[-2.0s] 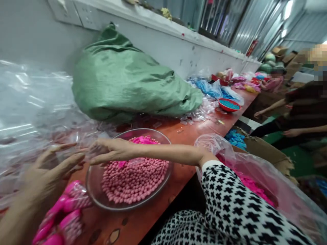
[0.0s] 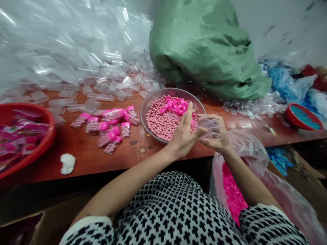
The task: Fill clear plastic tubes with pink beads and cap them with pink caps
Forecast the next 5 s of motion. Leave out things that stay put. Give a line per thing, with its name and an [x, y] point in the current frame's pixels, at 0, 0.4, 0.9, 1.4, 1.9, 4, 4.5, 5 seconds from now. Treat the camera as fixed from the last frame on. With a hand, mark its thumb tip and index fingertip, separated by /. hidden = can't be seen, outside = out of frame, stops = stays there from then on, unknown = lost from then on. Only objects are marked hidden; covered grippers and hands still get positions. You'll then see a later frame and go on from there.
bunch of clear plastic tubes: [209, 128] [211, 142] [208, 142] [208, 140] [209, 140] [169, 115] hidden hidden
left hand: [209, 136]/[195, 103] [217, 156]/[211, 132] [215, 153]/[210, 131] [220, 148]/[208, 127] [217, 149]/[210, 134] [167, 122]/[167, 120] [171, 115]/[168, 116] [180, 119]/[177, 117]
right hand: [199, 142]/[204, 121] [201, 150]/[203, 132] [202, 150]/[202, 134] [203, 150]/[209, 133] [203, 149]/[206, 131] [166, 125]/[166, 108] [171, 127]/[168, 109] [177, 125]/[176, 110]

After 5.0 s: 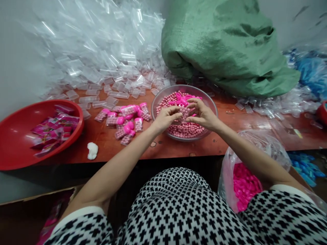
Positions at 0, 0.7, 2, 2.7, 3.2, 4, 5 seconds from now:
clear plastic tube: [183, 113] [185, 115] [183, 112] [185, 114] [183, 117] [181, 114] [125, 110]
pink plastic cap: hidden hidden [197, 114] [195, 108] [188, 113] [184, 108] [131, 105]
left hand: [187, 115]/[185, 112] [184, 116]/[187, 115] [188, 113]/[184, 111] [187, 118]/[189, 117] [185, 120]/[187, 118] [184, 113]/[183, 113] [129, 104]/[129, 106]
right hand: [184, 121]/[184, 106] [187, 120]/[189, 117] [198, 119]/[198, 119] [189, 115]/[189, 113] [185, 119]/[187, 121] [184, 120]/[181, 103] [186, 114]/[185, 112]

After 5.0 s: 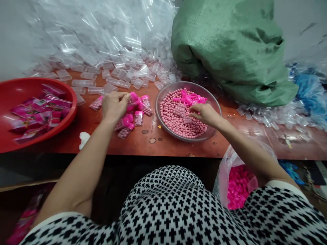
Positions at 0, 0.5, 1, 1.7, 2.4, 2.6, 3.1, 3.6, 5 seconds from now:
clear plastic tube: [187, 117] [179, 108] [194, 113] [188, 109] [190, 108] [189, 109] [189, 111] [190, 111] [185, 109]
pink plastic cap: hidden hidden hidden [200, 114] [196, 112] [195, 113] [196, 121] [195, 121] [193, 104]
left hand: [132, 95]/[132, 98] [164, 101]/[166, 94] [196, 113]/[195, 108] [191, 109]/[190, 105] [190, 107]/[187, 106] [190, 108]/[188, 107] [193, 110]/[193, 109] [192, 111]/[193, 109] [188, 105]/[188, 104]
right hand: [191, 114]/[190, 112] [177, 113]/[180, 111] [195, 118]/[193, 108] [203, 122]/[203, 120] [201, 116]/[200, 116] [201, 116]/[200, 116] [192, 115]/[194, 109] [197, 110]/[196, 109] [195, 111]/[193, 98]

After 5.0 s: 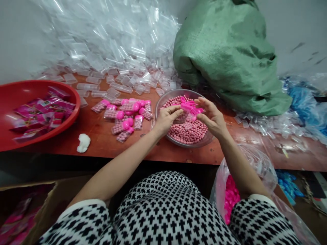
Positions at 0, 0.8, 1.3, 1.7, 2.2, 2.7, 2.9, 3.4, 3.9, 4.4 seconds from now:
clear plastic tube: [184, 115] [186, 121] [139, 102] hidden hidden hidden hidden hidden hidden hidden
pink plastic cap: [191, 110] [191, 116] [143, 96] hidden hidden hidden hidden hidden hidden hidden
clear plastic tube: hidden hidden [188, 125] [186, 118] [193, 116] [192, 116] [193, 118] [190, 113] stops
pink plastic cap: hidden hidden hidden hidden hidden hidden hidden hidden [201, 120] [192, 131]
left hand: [187, 111]/[187, 110] [188, 118]/[191, 116] [142, 97]/[142, 94] [169, 110]/[171, 104] [194, 120]/[195, 115] [194, 121]/[191, 116] [193, 123]/[193, 117] [192, 117]/[189, 112] stops
right hand: [193, 117]/[192, 105] [188, 110]/[185, 114] [191, 124]/[190, 120] [187, 120]/[186, 120] [205, 113]/[204, 113] [199, 129]/[197, 130] [200, 121]/[197, 121] [199, 116]/[197, 118] [198, 113]/[197, 115] [194, 126]/[191, 124]

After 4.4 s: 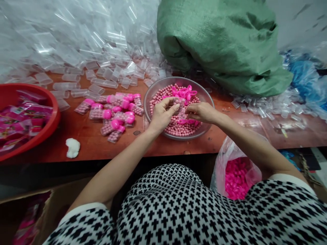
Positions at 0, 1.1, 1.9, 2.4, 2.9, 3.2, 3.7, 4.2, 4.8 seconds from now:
clear plastic tube: [179, 103] [180, 108] [180, 116] [183, 114] [182, 116] [151, 97] hidden hidden hidden
pink plastic cap: [187, 122] [186, 106] [186, 114] [190, 111] [188, 112] [153, 87] hidden hidden hidden
clear plastic tube: hidden hidden hidden hidden hidden hidden [173, 106] [175, 104] [182, 108]
left hand: [181, 106]/[179, 101] [183, 111]/[186, 106] [184, 117]/[187, 116] [186, 115]/[188, 109] [183, 115]/[186, 110] [150, 94]/[151, 89] [128, 95]/[129, 89] [174, 107]/[176, 106] [187, 112]/[184, 108]
right hand: [188, 116]/[186, 115] [188, 110]/[184, 104] [186, 117]/[186, 115] [195, 107]/[190, 110] [185, 104]/[175, 113] [184, 91]/[180, 100] [174, 108]/[179, 107] [173, 109]/[179, 108] unknown

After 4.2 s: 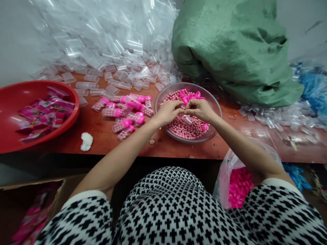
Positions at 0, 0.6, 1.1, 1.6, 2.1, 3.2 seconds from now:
clear plastic tube: [183, 108] [191, 113] [190, 112] [187, 111] [188, 112] [188, 121]
pink plastic cap: [205, 127] [205, 127] [203, 99] [196, 104] [196, 113] [192, 120]
left hand: [183, 111]/[184, 110] [196, 117]/[192, 112] [195, 112]/[191, 111] [191, 108]/[189, 109] [193, 111]/[190, 112] [189, 121]/[195, 120]

